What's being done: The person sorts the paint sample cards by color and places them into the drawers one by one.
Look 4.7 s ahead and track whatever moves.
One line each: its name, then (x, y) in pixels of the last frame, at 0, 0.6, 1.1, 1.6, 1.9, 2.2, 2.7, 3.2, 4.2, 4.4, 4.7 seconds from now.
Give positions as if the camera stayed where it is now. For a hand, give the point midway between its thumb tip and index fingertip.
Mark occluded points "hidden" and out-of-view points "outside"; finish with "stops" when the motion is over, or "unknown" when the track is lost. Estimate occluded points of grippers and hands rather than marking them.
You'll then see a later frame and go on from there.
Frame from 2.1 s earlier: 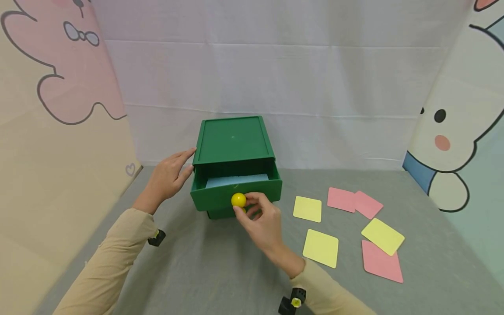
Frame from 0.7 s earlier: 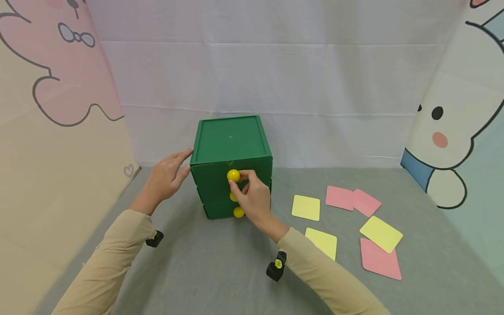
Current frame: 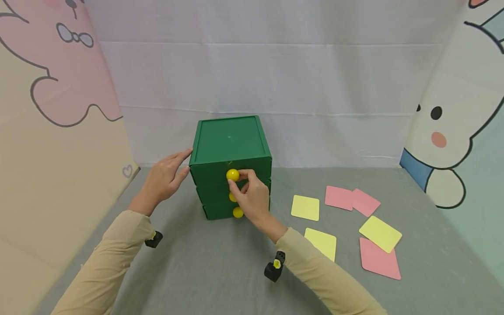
green drawer with yellow knob: (229, 194) (229, 194) (229, 194) (234, 194) (234, 194) (234, 194) (235, 197) (235, 201) (236, 218) (236, 220) (235, 222)
right hand: (232, 178) (234, 185) (236, 194) (235, 197) (234, 197) (234, 197) (234, 200) (235, 207) (236, 233) (236, 235) (236, 241)

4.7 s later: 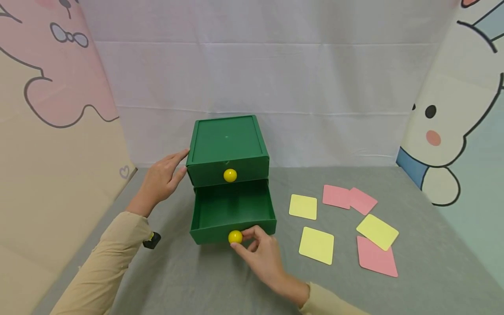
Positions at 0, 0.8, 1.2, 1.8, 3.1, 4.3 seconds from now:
yellow paint sample card: (317, 245) (317, 245) (317, 245) (317, 245) (316, 244) (310, 222)
right hand: (234, 240) (238, 243) (255, 245) (302, 238) (319, 246) (313, 223)

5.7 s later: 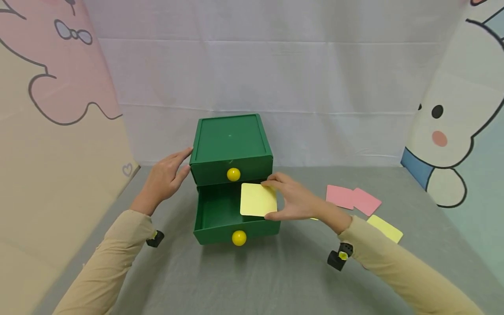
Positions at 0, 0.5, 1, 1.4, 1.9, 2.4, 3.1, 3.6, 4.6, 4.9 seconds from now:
yellow paint sample card: (258, 200) (254, 200) (256, 211) stops
yellow paint sample card: (314, 219) (314, 219) (314, 219) (314, 219) (314, 219) (314, 219) (309, 206) (309, 206) (310, 199) (307, 194)
right hand: (262, 201) (257, 201) (260, 200) (269, 195) (294, 194) (312, 203) (313, 210) (313, 210) (314, 203) (313, 198)

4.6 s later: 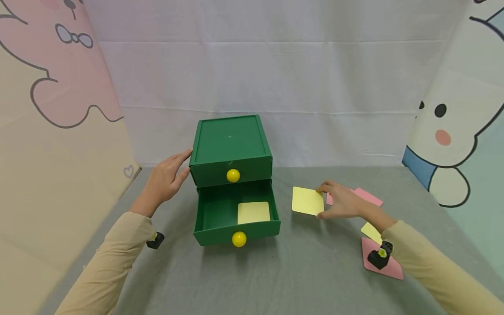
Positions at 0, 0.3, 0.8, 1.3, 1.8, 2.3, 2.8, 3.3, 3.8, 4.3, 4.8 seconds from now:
yellow paint sample card: (308, 201) (305, 197) (283, 198) (252, 204) (237, 206) (232, 219) stops
yellow paint sample card: (372, 233) (372, 233) (372, 233) (372, 233) (372, 233) (372, 233) (372, 233) (372, 233) (372, 233) (372, 233) (381, 237)
right hand: (314, 204) (312, 199) (291, 198) (261, 202) (248, 205) (242, 207) (249, 200) (289, 189) (353, 204) (380, 233) (385, 237)

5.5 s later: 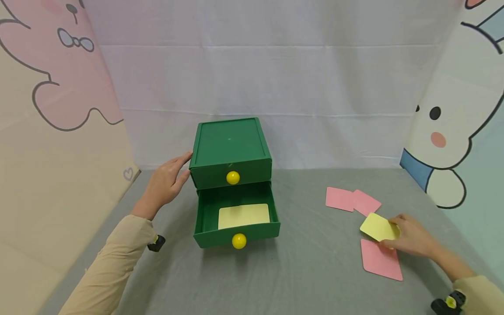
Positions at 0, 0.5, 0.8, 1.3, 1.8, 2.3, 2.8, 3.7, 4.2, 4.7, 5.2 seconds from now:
yellow paint sample card: (380, 230) (366, 214) (347, 203) (298, 196) (258, 201) (236, 206) (227, 210) (221, 216) stops
right hand: (383, 234) (368, 218) (348, 206) (299, 197) (260, 201) (240, 207) (231, 209) (233, 205) (247, 223) (243, 247) (238, 245)

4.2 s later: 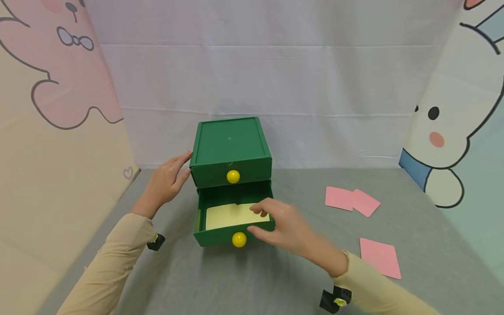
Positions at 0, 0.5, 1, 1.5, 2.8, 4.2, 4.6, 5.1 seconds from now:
green drawer with yellow knob: (237, 224) (237, 224) (237, 224) (236, 219) (235, 200) (235, 195) stops
right hand: (247, 222) (243, 246) (238, 244) (237, 233) (236, 205) (242, 205) (239, 213) (238, 214)

